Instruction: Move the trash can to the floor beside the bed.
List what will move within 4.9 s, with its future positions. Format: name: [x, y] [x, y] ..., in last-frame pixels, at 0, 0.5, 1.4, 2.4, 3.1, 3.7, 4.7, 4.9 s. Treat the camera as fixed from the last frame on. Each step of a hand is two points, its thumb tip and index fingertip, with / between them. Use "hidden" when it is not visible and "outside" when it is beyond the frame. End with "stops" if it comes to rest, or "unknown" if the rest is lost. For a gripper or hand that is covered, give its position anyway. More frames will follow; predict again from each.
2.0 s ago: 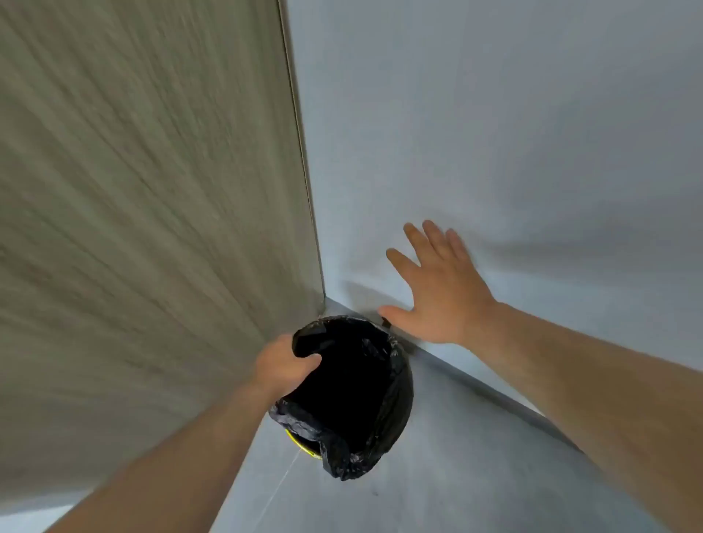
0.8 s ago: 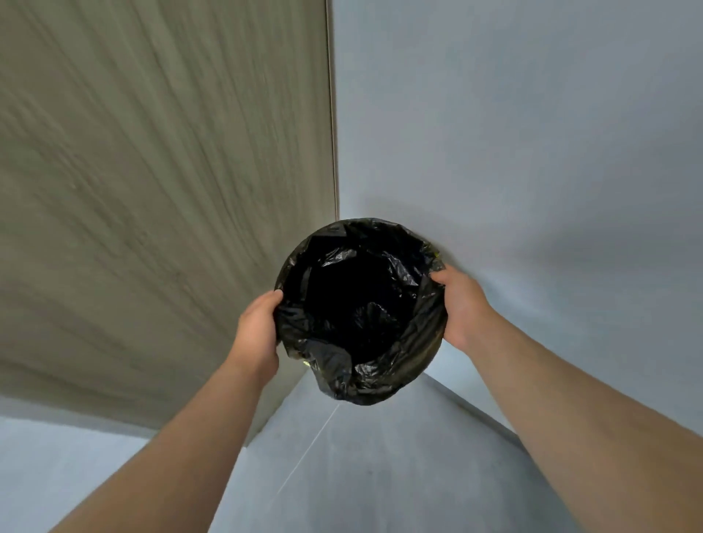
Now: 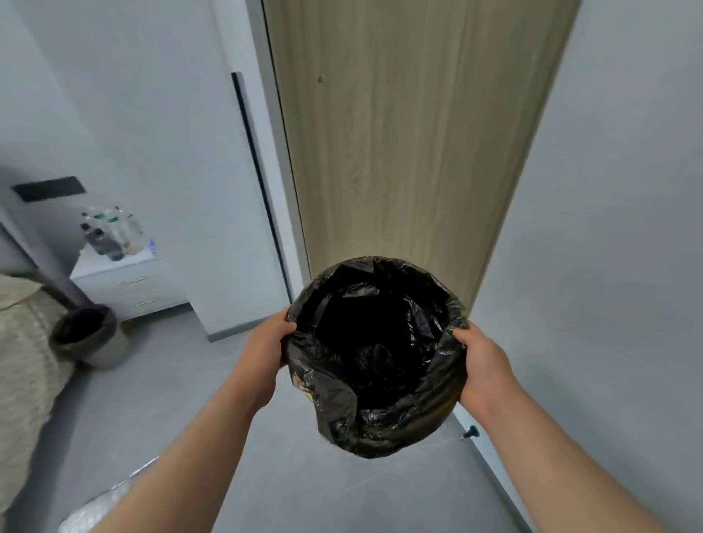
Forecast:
trash can with black liner and gold hexagon pattern: [376, 354] [132, 354] outside [2, 311] [167, 385] [245, 444] [267, 453] [267, 452]
left hand: [293, 331]/[316, 311] outside outside outside [55, 373]/[66, 358] [169, 422]/[177, 414] [197, 448]/[202, 442] [199, 445]/[204, 440]
right hand: [449, 338]/[435, 314] [134, 318]/[111, 305] outside outside [149, 347]/[147, 341] [236, 416]/[231, 414] [260, 446]/[254, 446] [262, 447]/[258, 449]

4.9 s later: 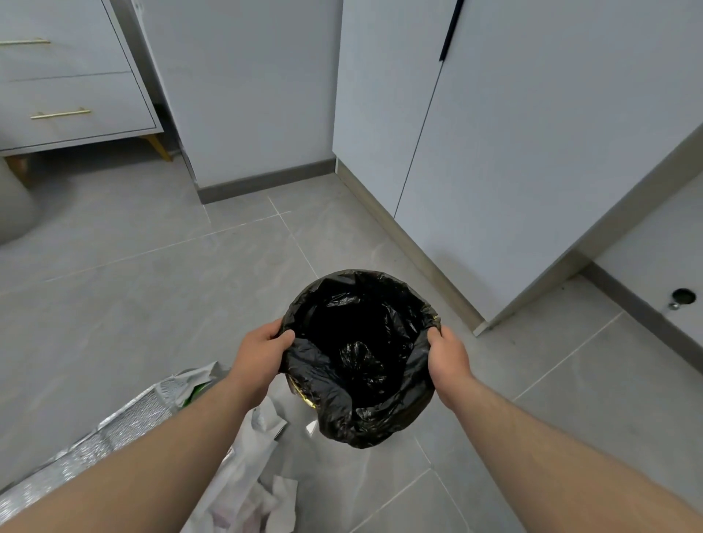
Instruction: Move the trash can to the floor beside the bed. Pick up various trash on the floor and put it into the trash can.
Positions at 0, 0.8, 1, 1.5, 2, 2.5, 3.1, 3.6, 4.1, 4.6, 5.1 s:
silver foil insulated bag: [99, 442] [99, 442] [99, 442] [99, 442] [99, 442] [99, 442] [99, 513] outside [141, 213] [478, 202] [506, 218]
clear plastic bag: hidden hidden hidden hidden hidden hidden outside hidden hidden [340, 302] [391, 328]
left hand: [291, 337]/[307, 324] outside outside unknown
right hand: [432, 330]/[416, 336] [197, 266]/[236, 223] [85, 317]/[129, 267] [60, 439]/[103, 376] [35, 532]/[64, 468] outside/[130, 472] outside/[126, 507] [2, 503]/[2, 514] [57, 349]/[99, 339] [464, 265]/[462, 263] [482, 272]/[486, 267]

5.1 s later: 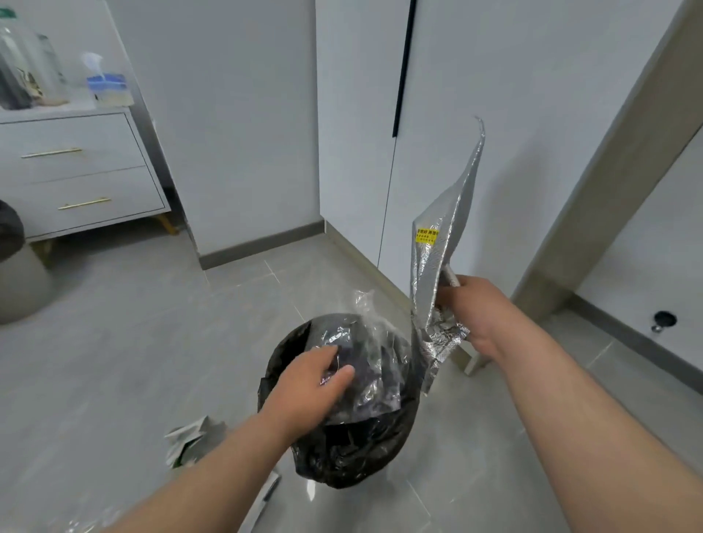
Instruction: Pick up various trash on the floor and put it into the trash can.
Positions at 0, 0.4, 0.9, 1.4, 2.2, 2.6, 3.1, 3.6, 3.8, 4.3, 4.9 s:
silver foil insulated bag: [443, 253] [442, 233] [315, 390] [328, 406] [315, 393] stops
clear plastic bag: [360, 360] [371, 406] stops
crumpled white tissue: outside outside outside outside outside outside outside [23, 496] [169, 402] [340, 438] hidden
flat translucent plastic pouch: outside outside outside outside outside outside [179, 532] [155, 454] [241, 334] [364, 332] [342, 422]
left hand: [355, 367]/[353, 357] [291, 415]/[280, 369] [291, 442]/[296, 395] [295, 463]/[263, 378] outside outside outside [25, 491]/[11, 489] [158, 395]/[161, 390] [328, 418]/[289, 360] [228, 462]/[210, 429]
right hand: [429, 300]/[428, 295] [399, 284]/[396, 283] [337, 417]/[328, 371] [352, 454]/[348, 402] [134, 445]/[124, 451] outside/[222, 497] [206, 523]/[221, 498] [195, 425]/[184, 408] [276, 319]/[268, 305] [389, 329]/[385, 316] [311, 374]/[302, 365]

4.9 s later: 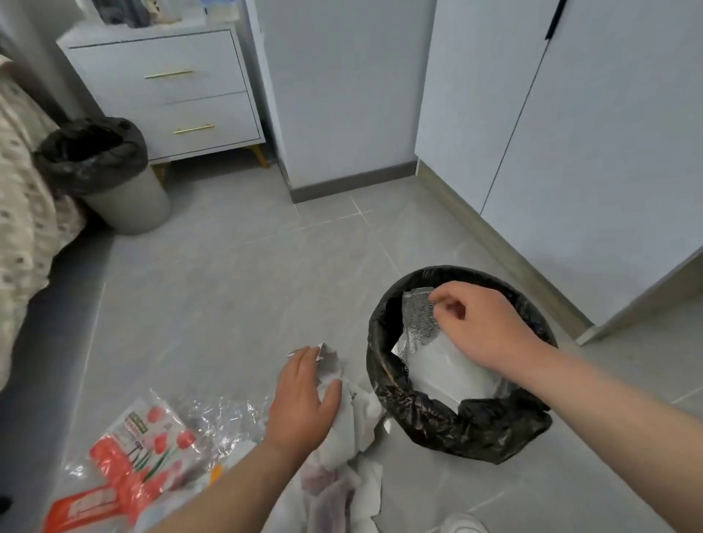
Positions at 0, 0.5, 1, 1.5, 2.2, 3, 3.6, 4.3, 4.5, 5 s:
torn white paper packaging with green print: [327, 368] [329, 390] [335, 419] [306, 390] [248, 302] [458, 311] [444, 364] stops
small white paper scrap: [367, 495] [367, 495] [367, 495] [367, 495] [345, 515] [563, 303] [474, 302] hidden hidden hidden
left hand: [343, 379]/[320, 346] [318, 371]/[304, 366] [336, 398]/[329, 404] [279, 368]/[280, 373] [196, 314]/[207, 309] [447, 281]/[432, 283] [420, 365]/[392, 320] [257, 380]/[254, 369] [193, 464]/[183, 459] [195, 523]/[155, 501]
right hand: [436, 307]/[424, 297] [355, 441]/[359, 446] [361, 431]/[367, 427] [372, 429]/[373, 441] [353, 479]/[343, 479] [569, 306]/[563, 301] [466, 312]/[467, 294] [395, 311]/[406, 290] [311, 349]/[310, 335] [270, 518]/[294, 451]

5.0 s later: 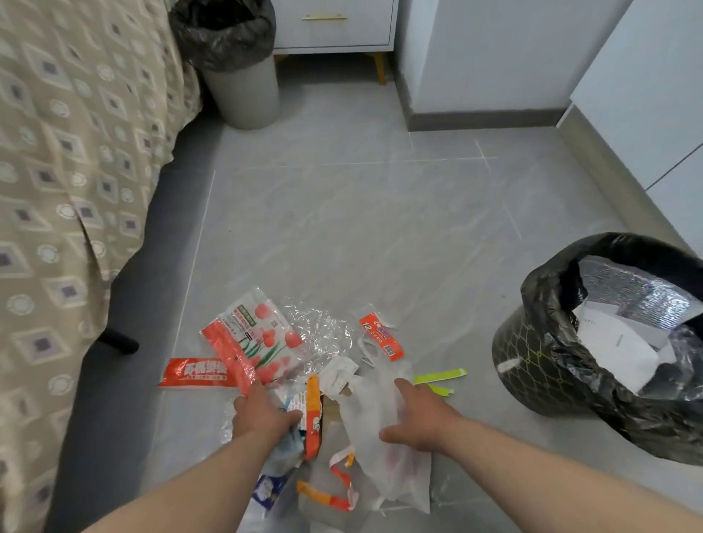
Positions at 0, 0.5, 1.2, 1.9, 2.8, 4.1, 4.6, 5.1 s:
blue and white plastic wrapper: [283, 440] [287, 401] [316, 382] outside hidden hidden hidden hidden
white plastic carrier bag: [387, 440] [395, 429] [567, 325] outside [650, 331] [615, 316] stops
plastic packet with red tulip print: [253, 335] [253, 335] [253, 335] [253, 335] [253, 335] [253, 335] [233, 338] [241, 334]
bunch of white label and pink paper scraps: hidden hidden [388, 389] [388, 389] [388, 389] [388, 389] [378, 377] [396, 375]
left hand: [302, 415]/[264, 384] [279, 390]/[261, 362] [311, 352]/[276, 311] [694, 273]/[645, 236] [627, 373]/[587, 278] [297, 331]/[266, 341] [294, 356]/[275, 358] [281, 328]/[234, 321]
right hand: [379, 435]/[396, 381] [409, 398]/[407, 400] [592, 314]/[572, 289] outside [626, 353]/[625, 286] [426, 354]/[428, 339] [372, 398]/[401, 385] [407, 389]/[406, 384]

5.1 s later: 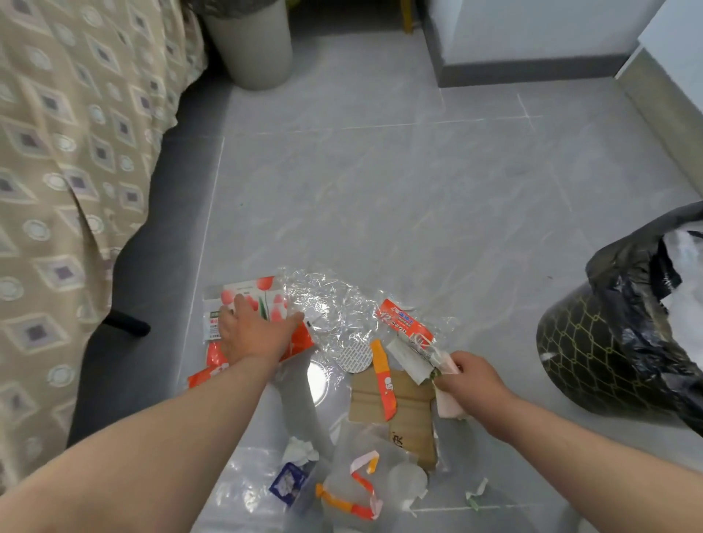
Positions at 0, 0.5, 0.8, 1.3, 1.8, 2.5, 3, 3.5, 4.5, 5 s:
plastic packet with red tulip print: [255, 319] [235, 269] [242, 195] outside outside outside stops
bunch of white label and pink paper scraps: [428, 368] [427, 318] [481, 247] outside outside [652, 316] [685, 331] outside stops
long red snack wrapper: [209, 374] [209, 374] [209, 374] [209, 374] [209, 374] [209, 374] [209, 374] [209, 374] [225, 382] [209, 339]
small red and clear wrapper: [405, 323] [405, 323] [405, 323] [405, 323] [405, 323] [405, 323] [405, 323] [405, 323] [402, 322] [419, 286]
left hand: [299, 313]/[247, 304] [223, 285]/[231, 275] [222, 168]/[241, 181] outside outside outside/[699, 257] outside [337, 351]/[310, 328] [299, 352]/[273, 355] [229, 325]/[227, 354]
right hand: [440, 383]/[440, 378] [439, 336]/[448, 332] [518, 271]/[510, 258] outside outside [685, 359]/[690, 291] outside [471, 316]/[461, 297] [413, 339]/[431, 326] [422, 319]/[431, 318]

